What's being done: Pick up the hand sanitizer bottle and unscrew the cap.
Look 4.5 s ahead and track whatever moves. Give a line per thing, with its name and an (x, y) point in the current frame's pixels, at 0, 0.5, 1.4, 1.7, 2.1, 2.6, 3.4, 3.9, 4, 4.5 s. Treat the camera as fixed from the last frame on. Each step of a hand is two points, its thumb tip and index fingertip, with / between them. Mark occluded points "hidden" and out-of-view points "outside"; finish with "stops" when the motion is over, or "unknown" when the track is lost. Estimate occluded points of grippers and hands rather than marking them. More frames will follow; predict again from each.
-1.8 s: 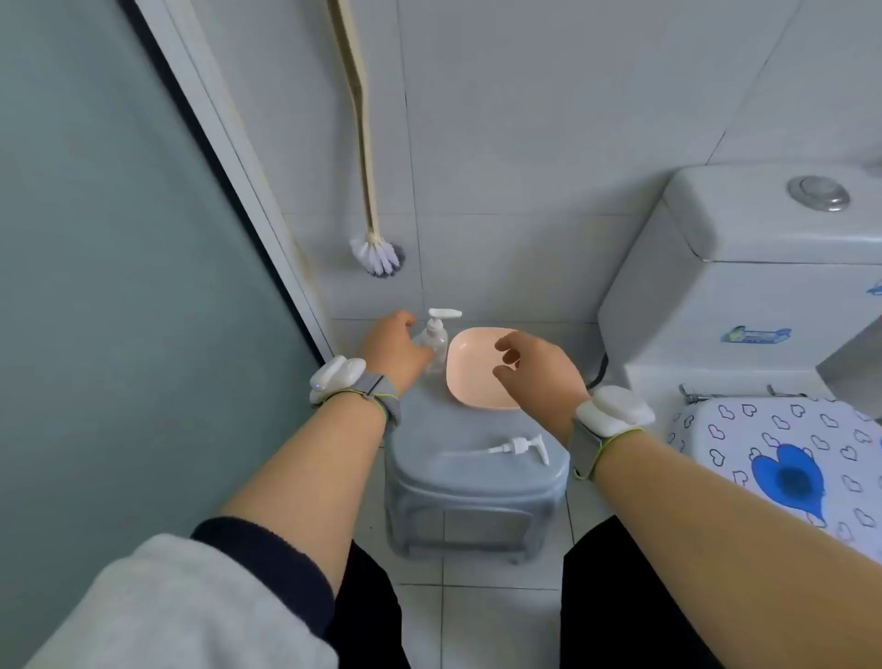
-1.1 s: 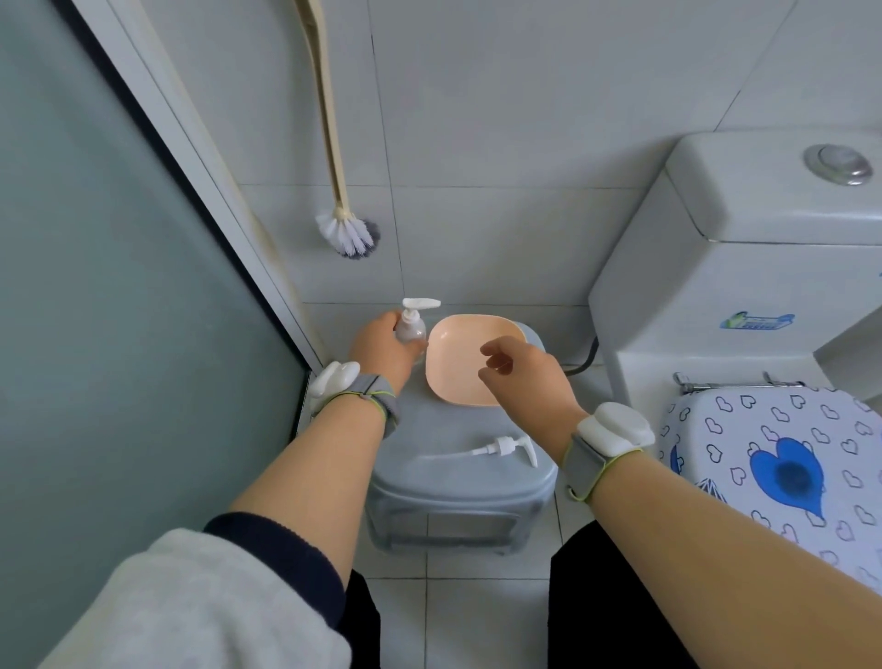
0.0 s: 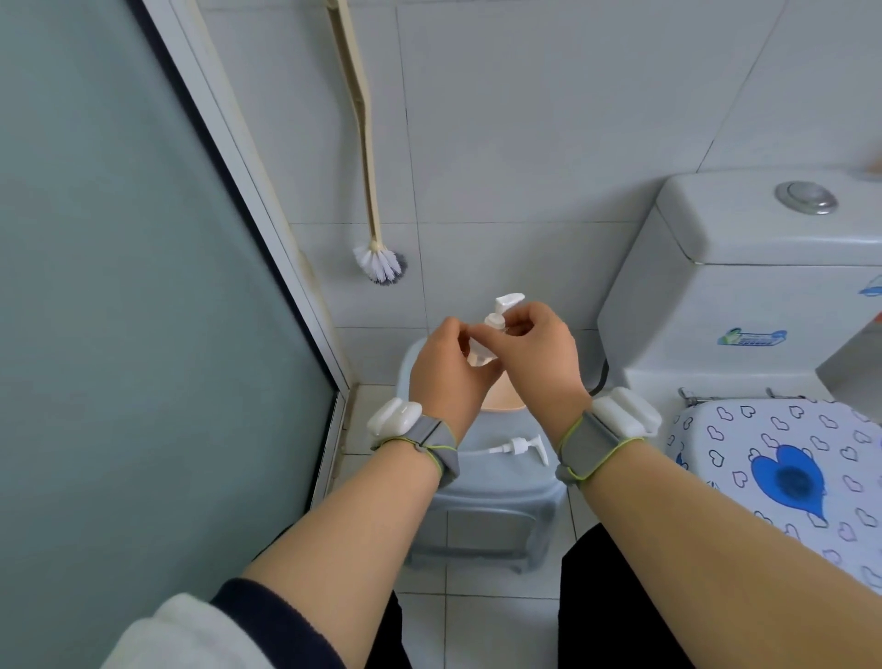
small clear sanitizer bottle: (480, 355) (485, 357) (476, 367) (474, 367) (474, 366) (474, 368) (475, 367) (474, 365) (474, 364) (456, 363)
white pump cap with straw: (498, 316) (504, 320) (502, 336) (501, 351) (500, 340) (496, 346) (498, 337) (499, 331) (499, 334) (511, 296)
left hand: (506, 356)/(476, 347) (511, 365)/(485, 349) (494, 380)/(480, 356) (490, 380)/(476, 358) (493, 378)/(478, 353) (490, 382)/(474, 359) (488, 379)/(470, 357) (489, 375)/(468, 354) (490, 374)/(469, 353) (473, 373)/(455, 357)
right hand: (471, 325)/(497, 325) (478, 329)/(507, 339) (487, 347)/(503, 341) (456, 320)/(500, 350) (484, 353)/(475, 325) (495, 354)/(489, 344) (471, 337)/(492, 312) (490, 354)/(492, 345) (493, 354)/(483, 337) (512, 295)/(517, 300)

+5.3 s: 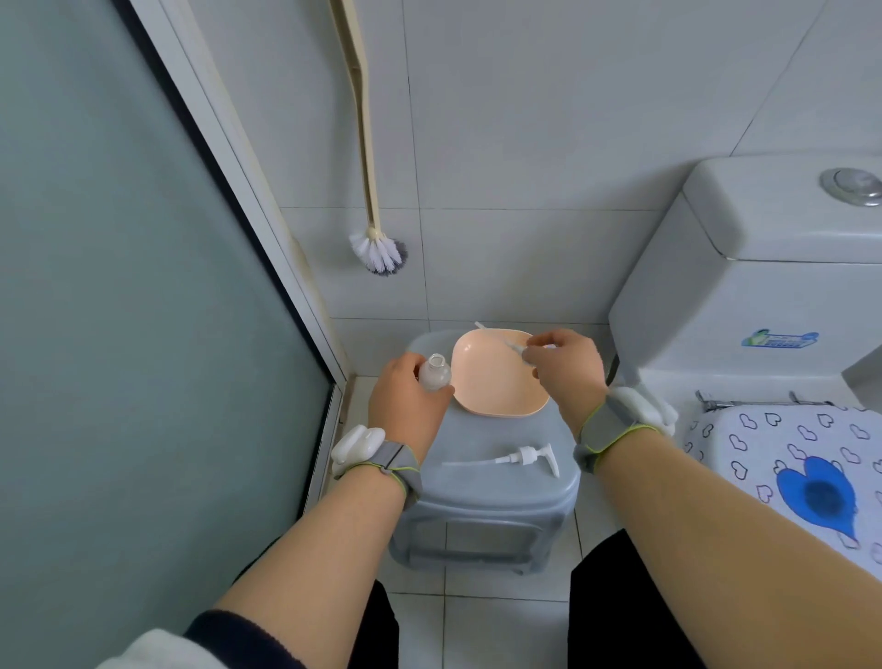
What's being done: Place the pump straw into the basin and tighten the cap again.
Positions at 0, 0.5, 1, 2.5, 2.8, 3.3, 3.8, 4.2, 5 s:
small clear sanitizer bottle: (433, 377) (427, 376) (427, 376) (428, 388) (434, 382) (437, 385) (455, 377) (465, 370) (478, 364)
white pump cap with straw: (520, 348) (501, 365) hidden (515, 400) stops
white pump cap with straw: (521, 457) (521, 457) (521, 457) (513, 412) (520, 350) (519, 295) (504, 316) (486, 338) (498, 328)
left hand: (449, 381)/(433, 375) (441, 383)/(427, 374) (442, 383)/(429, 368) (447, 396)/(432, 381) (452, 393)/(437, 381) (452, 392)/(434, 379) (471, 385)/(459, 367) (486, 382)/(478, 361) (501, 378)/(494, 353)
right hand: (531, 356)/(526, 345) (517, 377)/(509, 368) (520, 384)/(513, 376) (519, 424)/(519, 410) (527, 358)/(517, 348) (515, 300)/(530, 302) (501, 326)/(514, 327) (489, 349)/(476, 336) (484, 340)/(499, 350)

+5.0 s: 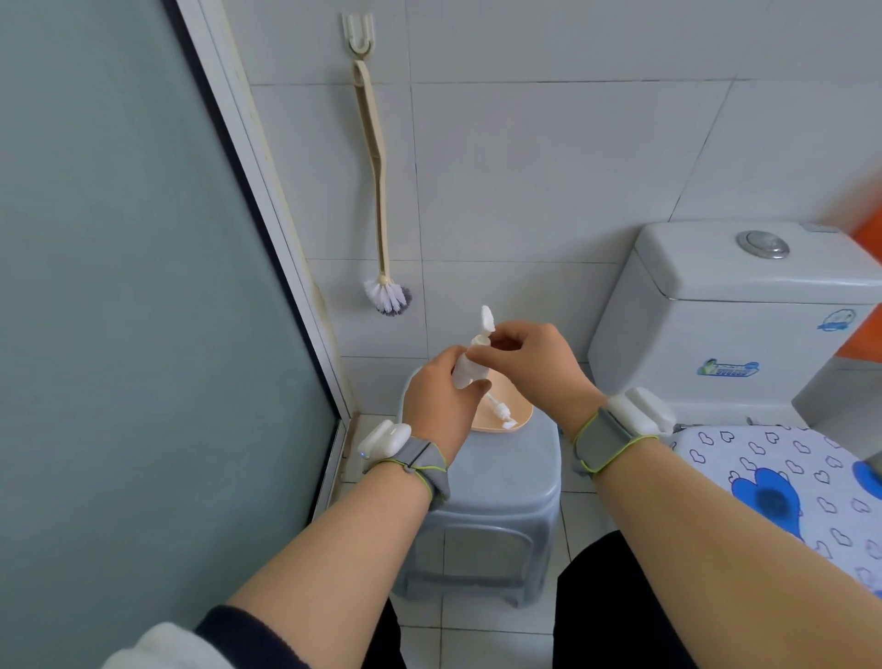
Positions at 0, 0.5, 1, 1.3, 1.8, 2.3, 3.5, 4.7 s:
small clear sanitizer bottle: (467, 371) (471, 353) (472, 344) (471, 336) (470, 340) (471, 344) (470, 344) (448, 423)
white pump cap with straw: (481, 338) (486, 317) (488, 305) (480, 301) (485, 302) (485, 305) (483, 308) (451, 399)
left hand: (485, 381)/(480, 363) (499, 356)/(491, 337) (500, 344)/(492, 331) (495, 341)/(484, 329) (495, 346)/(484, 324) (499, 347)/(486, 326) (493, 340)/(483, 329) (463, 425)/(461, 405)
right hand: (471, 349)/(483, 356) (474, 328)/(472, 336) (470, 320)/(483, 316) (466, 313)/(484, 311) (463, 315)/(487, 315) (463, 319)/(485, 317) (468, 317)/(461, 328) (477, 427)/(455, 416)

